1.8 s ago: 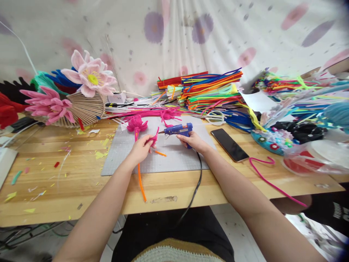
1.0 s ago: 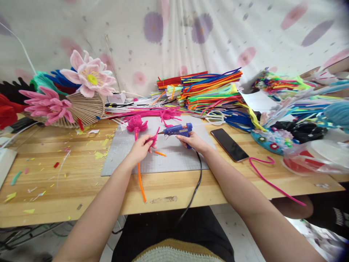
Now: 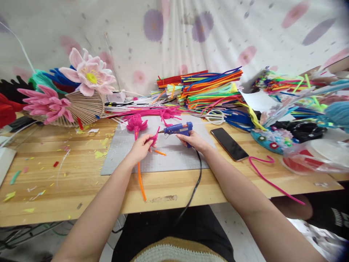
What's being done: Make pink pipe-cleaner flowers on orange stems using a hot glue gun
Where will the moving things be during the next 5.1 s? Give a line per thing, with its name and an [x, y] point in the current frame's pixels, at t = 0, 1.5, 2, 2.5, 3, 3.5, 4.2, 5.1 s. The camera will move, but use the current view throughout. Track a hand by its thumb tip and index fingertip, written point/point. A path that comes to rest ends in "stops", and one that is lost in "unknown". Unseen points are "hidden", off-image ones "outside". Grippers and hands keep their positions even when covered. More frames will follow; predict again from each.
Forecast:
blue hot glue gun: [181, 129] [181, 129] [182, 128] [202, 119] [198, 122] [201, 124] stops
magenta flower on orange stem: [136, 124] [136, 124] [136, 124] [136, 124] [136, 124] [135, 125] [135, 120] [148, 129]
magenta pipe-cleaner petal: [154, 138] [153, 139] [153, 139] [152, 139] [146, 130] [166, 124] [174, 124] [177, 124]
left hand: [155, 140]/[156, 138] [157, 140]/[157, 138] [157, 140]/[157, 138] [156, 140]/[156, 137] [147, 127]/[146, 125] [144, 123]/[142, 121] [135, 126]/[139, 123] [147, 133]/[154, 131]
right hand: [176, 136]/[183, 141] [176, 136]/[183, 140] [177, 134]/[184, 139] [195, 122]/[198, 126] [193, 134]/[201, 132] [165, 126]/[170, 126] [175, 126]/[178, 123] [183, 121]/[187, 126]

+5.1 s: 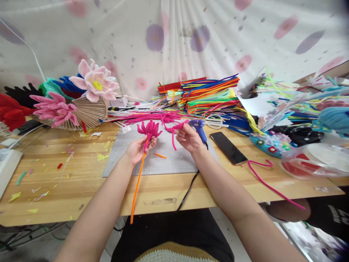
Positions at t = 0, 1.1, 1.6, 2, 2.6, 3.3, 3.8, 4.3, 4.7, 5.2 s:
magenta flower on orange stem: [149, 132] [153, 132] [152, 132] [154, 135] [154, 135] [155, 134] stops
magenta pipe-cleaner petal: [177, 128] [183, 123] [173, 127] [164, 132] [161, 131] [162, 131] [161, 132] hidden hidden hidden
left hand: [148, 136]/[155, 135] [149, 138]/[157, 136] [151, 137]/[159, 137] [156, 139]/[161, 141] [152, 132]/[161, 139] [156, 133]/[163, 140] [159, 135]/[161, 142] [159, 137]/[157, 143] [159, 139]/[156, 144] [157, 141]/[152, 138]
right hand: [182, 125]/[186, 130] [189, 118]/[188, 119] [179, 122]/[176, 123] [168, 129]/[164, 130] [163, 130]/[162, 133] [162, 130]/[162, 132] [160, 132]/[161, 131] [162, 135]/[164, 122] [163, 138]/[161, 131] [161, 140]/[161, 139]

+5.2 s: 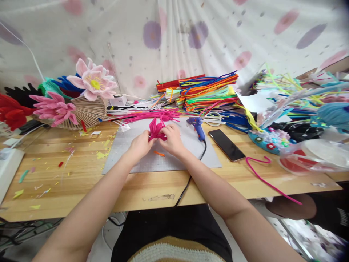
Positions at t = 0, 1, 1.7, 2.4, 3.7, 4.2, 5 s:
magenta flower on orange stem: [156, 131] [151, 132] [152, 134] [155, 134] [157, 132] [154, 126] [160, 123]
left hand: [156, 139]/[151, 136] [147, 139]/[143, 137] [148, 142]/[145, 141] [150, 142]/[148, 141] [153, 137]/[153, 138] [156, 134]/[153, 135] [152, 136]/[150, 133]
right hand: [159, 138]/[159, 137] [167, 133]/[168, 126] [155, 143]/[158, 131] [159, 140]/[160, 125] [159, 135]/[166, 121] [152, 139]/[154, 144] [157, 137]/[159, 139]

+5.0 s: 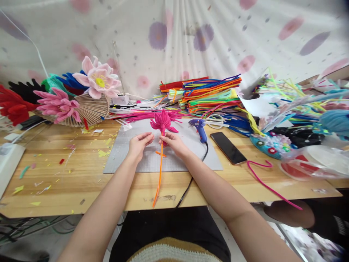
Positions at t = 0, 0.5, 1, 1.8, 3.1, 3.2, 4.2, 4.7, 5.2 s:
magenta flower on orange stem: [162, 124] [161, 125] [158, 125] [150, 112] [147, 102] [149, 101] [155, 112] stops
left hand: [155, 136]/[152, 133] [151, 134]/[149, 132] [148, 133]/[149, 132] [154, 112]/[159, 117] [152, 103]/[153, 109] [151, 105]/[152, 110] [153, 118]/[157, 120] [155, 117]/[154, 122] [155, 119]/[154, 125]
right hand: [159, 137]/[161, 139] [158, 137]/[160, 140] [155, 138]/[157, 141] [150, 124]/[154, 133] [149, 127]/[153, 133] [156, 123]/[158, 126] [161, 119]/[163, 112] [158, 116]/[161, 111] [160, 117]/[163, 109]

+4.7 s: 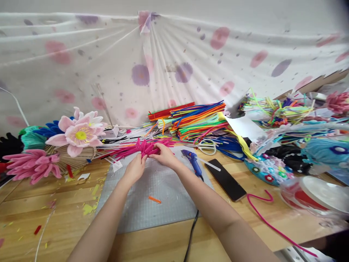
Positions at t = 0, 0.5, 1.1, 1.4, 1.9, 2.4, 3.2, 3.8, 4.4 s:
magenta flower on orange stem: [146, 149] [146, 154] [145, 164] [143, 164] [137, 160] [141, 158] [142, 158] [141, 158] [136, 159]
left hand: [146, 156]/[145, 160] [146, 161]/[146, 166] [143, 169]/[140, 172] [142, 170]/[140, 174] [138, 164]/[138, 170] [142, 167]/[143, 167] [144, 174]/[145, 175] [139, 174]/[139, 173] [133, 175]/[135, 175]
right hand: [149, 156]/[151, 149] [151, 160]/[153, 150] [149, 164]/[148, 158] [148, 163]/[148, 156] [141, 167]/[155, 152] [140, 160]/[145, 171] [144, 160]/[136, 165] [141, 159]/[136, 164] [136, 162]/[131, 165]

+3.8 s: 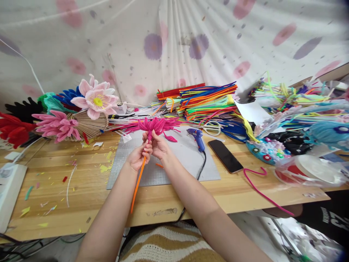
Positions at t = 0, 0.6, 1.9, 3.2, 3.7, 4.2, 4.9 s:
magenta flower on orange stem: [151, 128] [146, 129] [158, 129] [168, 128] [169, 128] [169, 128] [168, 132]
pale pink pipe-cleaner flower: [103, 87] [103, 87] [103, 87] [103, 87] [105, 80] [107, 74] [138, 102]
right hand: [151, 130]/[146, 133] [146, 132]/[142, 134] [154, 132]/[151, 134] [163, 133]/[161, 132] [164, 133]/[162, 132] [164, 133]/[161, 132] [159, 141]/[164, 143]

